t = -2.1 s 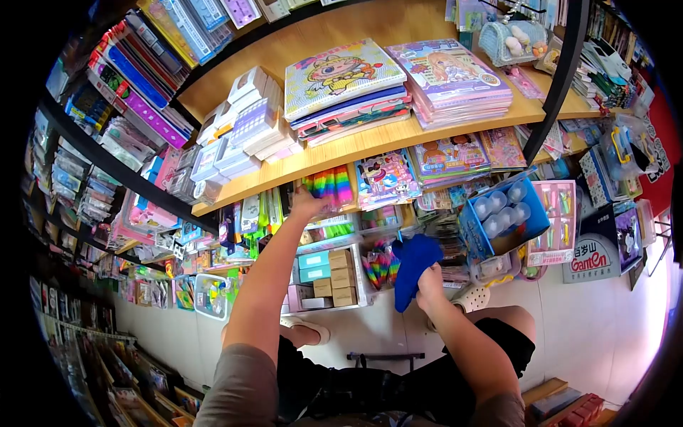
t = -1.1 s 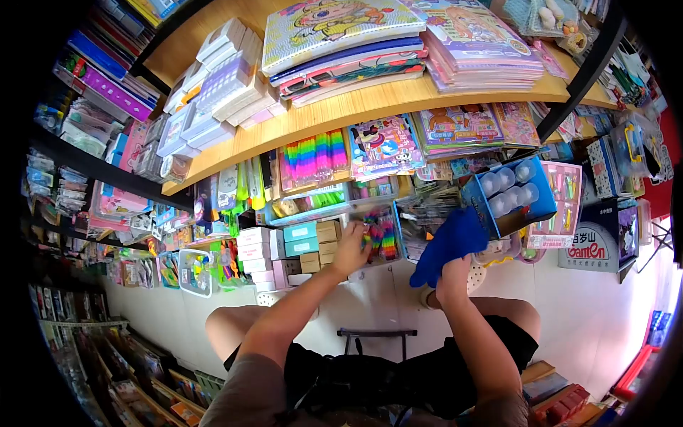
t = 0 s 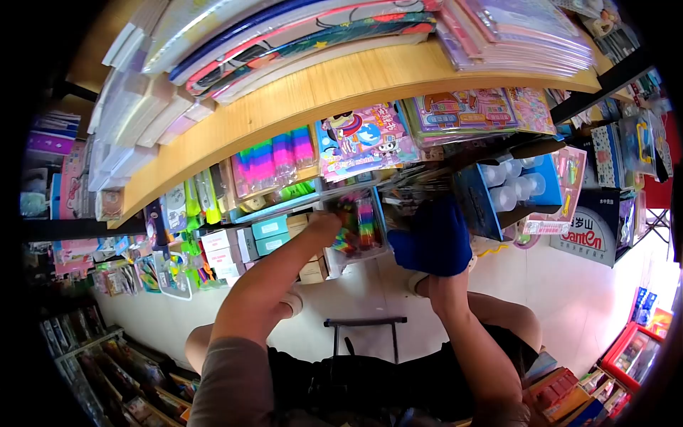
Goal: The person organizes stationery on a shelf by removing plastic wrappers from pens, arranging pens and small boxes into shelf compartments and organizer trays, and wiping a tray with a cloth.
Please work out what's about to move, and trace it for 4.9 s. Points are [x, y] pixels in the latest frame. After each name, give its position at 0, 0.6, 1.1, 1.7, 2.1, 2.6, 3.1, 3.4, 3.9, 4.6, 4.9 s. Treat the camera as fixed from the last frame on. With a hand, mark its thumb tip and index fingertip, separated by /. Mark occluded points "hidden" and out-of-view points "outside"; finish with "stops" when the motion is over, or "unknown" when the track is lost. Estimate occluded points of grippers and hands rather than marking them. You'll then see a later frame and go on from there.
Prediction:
blue cloth: [433, 239] [364, 277] [326, 292] [336, 308] [339, 315] [358, 295] [368, 316] [375, 308] [375, 322] [376, 290] [372, 294]
bunch of rainbow packets: [350, 227] [340, 303] [300, 342] [297, 343] [257, 286] [284, 146] [292, 140] [302, 143] [294, 155] stops
left hand: [332, 236]/[331, 231] [355, 317]/[360, 304] [325, 348]/[326, 333] [307, 345]/[315, 326] [278, 296]/[281, 282] [306, 137]/[283, 132] [325, 147]/[308, 119] [329, 150]/[306, 122] [365, 247]/[349, 238] [371, 224]/[367, 218] [374, 221]/[372, 218]
right hand: [445, 236]/[451, 216] [354, 294]/[360, 273] [313, 297]/[317, 271] [328, 314]/[325, 296] [330, 316]/[325, 302] [347, 303]/[346, 292] [356, 319]/[352, 310] [367, 311]/[364, 299] [375, 316]/[371, 314] [374, 300]/[374, 298] [371, 302]/[371, 300]

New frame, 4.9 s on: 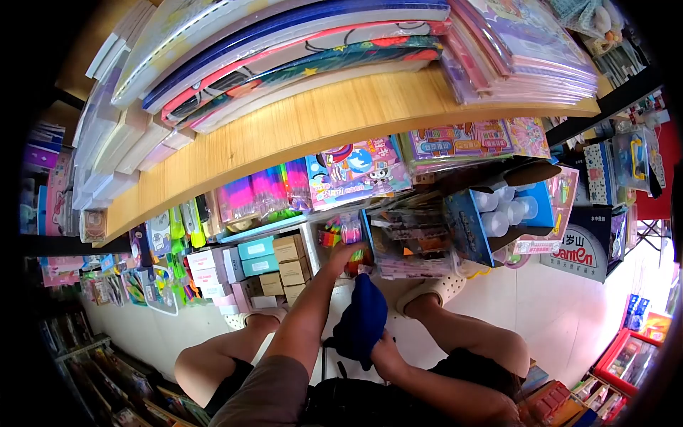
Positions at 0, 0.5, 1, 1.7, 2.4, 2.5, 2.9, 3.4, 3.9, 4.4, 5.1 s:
blue cloth: [361, 321] [380, 300] [359, 302] [369, 341] [380, 332] [381, 326] [375, 330] [380, 333] [378, 333] [420, 329] [441, 304]
bunch of rainbow packets: [350, 248] [321, 272] [349, 350] [358, 393] [233, 203] [238, 186] [252, 190] stops
left hand: [362, 245]/[360, 240] [326, 260]/[332, 258] [350, 325]/[367, 315] [368, 382]/[370, 370] [220, 187]/[194, 164] [235, 186]/[200, 160] [262, 198]/[243, 168] [205, 200]/[189, 173] [185, 211]/[173, 196] [202, 252]/[190, 234] [352, 255]/[336, 246]
right hand: [360, 330]/[360, 326] [376, 306]/[373, 298] [359, 314]/[374, 293] [364, 323]/[360, 313] [398, 305]/[389, 297] [397, 302]/[389, 295] [385, 308]/[376, 302] [391, 311]/[382, 305] [389, 310]/[380, 306] [480, 298]/[433, 288] [436, 297]/[448, 267]

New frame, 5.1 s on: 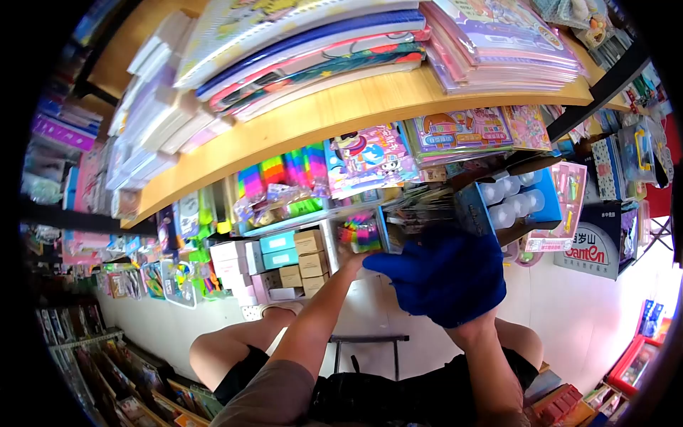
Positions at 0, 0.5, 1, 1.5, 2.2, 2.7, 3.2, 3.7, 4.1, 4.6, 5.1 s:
blue cloth: [444, 278] [444, 247] [437, 253] [431, 258] [395, 298] [367, 332] [410, 314] [402, 321] [398, 316] stops
bunch of rainbow packets: [360, 234] [363, 227] [361, 222] [366, 221] [373, 337] [366, 396] [358, 374] [267, 188] [280, 173] stops
left hand: [369, 251]/[354, 243] [376, 237]/[362, 229] [369, 238]/[363, 233] [373, 236]/[369, 224] [391, 338]/[393, 319] [364, 375]/[376, 361] [355, 352]/[361, 339] [260, 166]/[255, 155] [259, 149]/[243, 128] [277, 179]/[241, 148] [259, 156]/[238, 139]
right hand: [439, 271]/[450, 243] [427, 230]/[441, 223] [415, 238]/[422, 230] [408, 245]/[416, 234] [383, 303]/[385, 288] [364, 338]/[362, 327] [415, 302]/[401, 290] [405, 308]/[394, 301] [398, 305]/[388, 297] [394, 303]/[382, 294] [397, 308]/[387, 298]

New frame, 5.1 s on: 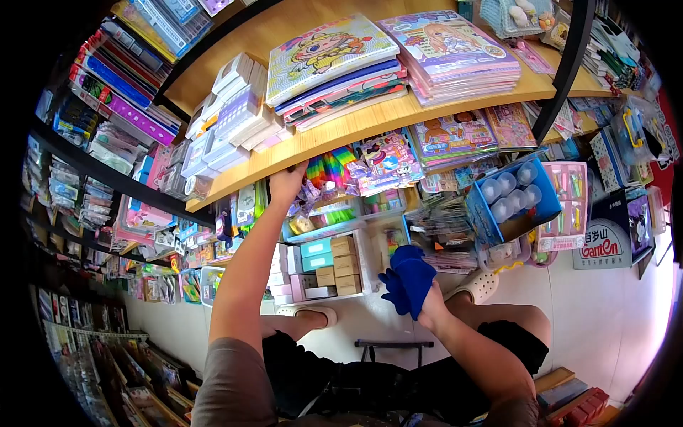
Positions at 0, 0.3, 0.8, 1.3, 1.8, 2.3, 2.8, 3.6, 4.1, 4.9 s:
blue cloth: [408, 280] [406, 281] [408, 280] [407, 283] [407, 283] [427, 266] [446, 254] [439, 248] [428, 279] [362, 306]
single rainbow packet: [393, 239] [393, 239] [393, 239] [393, 239] [393, 239] [393, 239] [393, 239] [386, 237] [405, 261] [359, 300]
left hand: [308, 159]/[293, 149] [327, 153]/[303, 141] [354, 191]/[347, 170] [330, 202]/[324, 172] [299, 178]/[288, 165] [318, 195]/[294, 177] [392, 274]/[392, 268] [404, 258]/[400, 256] [408, 294]/[402, 284] [368, 324]/[357, 311]
right hand: [408, 270]/[401, 266] [405, 269]/[399, 267] [407, 271]/[400, 268] [404, 273]/[399, 270] [405, 273]/[400, 270] [437, 245]/[421, 244] [467, 226]/[446, 225] [446, 226]/[436, 230] [421, 278]/[417, 276] [365, 304]/[364, 298]

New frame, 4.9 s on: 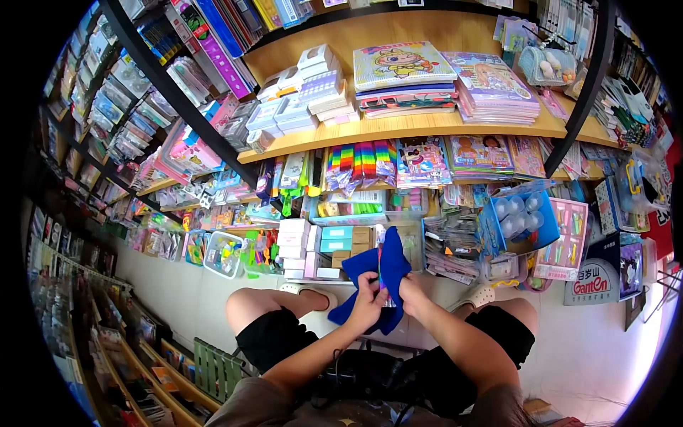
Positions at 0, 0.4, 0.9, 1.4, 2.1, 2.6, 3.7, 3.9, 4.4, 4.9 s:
blue cloth: [382, 275] [386, 276] [400, 266] [397, 308] [417, 296] [408, 287] [351, 280] [343, 281] [343, 280] [375, 273]
single rainbow packet: [382, 267] [327, 200] [345, 162] [341, 164] hidden hidden hidden hidden hidden hidden
small clear trinket: hidden hidden hidden [411, 235] [406, 240] [409, 249] [342, 294] [333, 301] [255, 262] hidden
left hand: [385, 290]/[379, 277] [325, 217]/[322, 215] [356, 174]/[353, 164] [399, 265]/[402, 258] [407, 257]/[415, 246] [405, 247]/[408, 240] [344, 296]/[335, 282] [335, 304]/[328, 292] [262, 260]/[259, 263] [262, 236]/[259, 240]
right hand: [386, 272]/[384, 270] [382, 267]/[378, 267] [396, 260]/[392, 259] [401, 316]/[404, 314] [414, 310]/[413, 309] [414, 293]/[415, 292] [350, 283]/[343, 270] [344, 286]/[339, 270] [345, 271]/[342, 264] [379, 264]/[379, 260]

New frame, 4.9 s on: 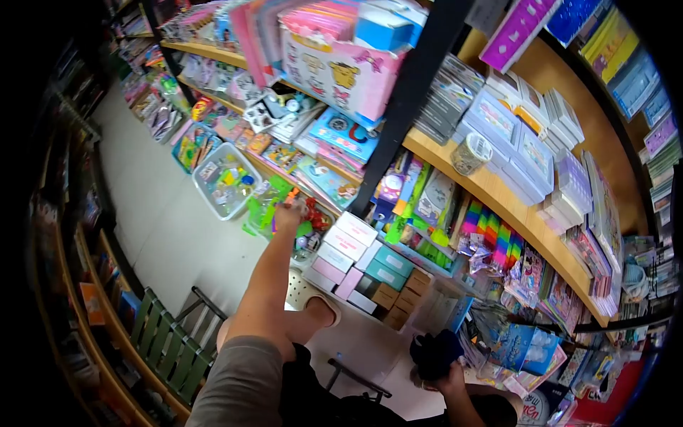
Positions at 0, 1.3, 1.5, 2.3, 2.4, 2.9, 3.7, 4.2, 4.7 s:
blue cloth: [435, 353] [460, 410] [454, 409] [403, 374] [403, 374] [398, 369] [394, 368] [393, 368] [392, 392]
clear plastic tray: [441, 309] [441, 309] [441, 309] [440, 311] [439, 311] [410, 342] [410, 345] [425, 354] hidden
left hand: [300, 205]/[291, 205] [426, 342]/[430, 334] [448, 410]/[469, 386] [398, 387]/[404, 383] [398, 387]/[404, 384] [394, 393]/[400, 388] [393, 391]/[397, 386] [392, 388]/[399, 384] [427, 386]/[417, 378]
right hand: [450, 353]/[442, 339] [460, 402]/[466, 390] [465, 407]/[459, 394] [415, 329]/[418, 325] [412, 332]/[416, 329] [396, 343]/[395, 346] [402, 343]/[404, 339] [437, 349]/[442, 339] [422, 392]/[426, 380]

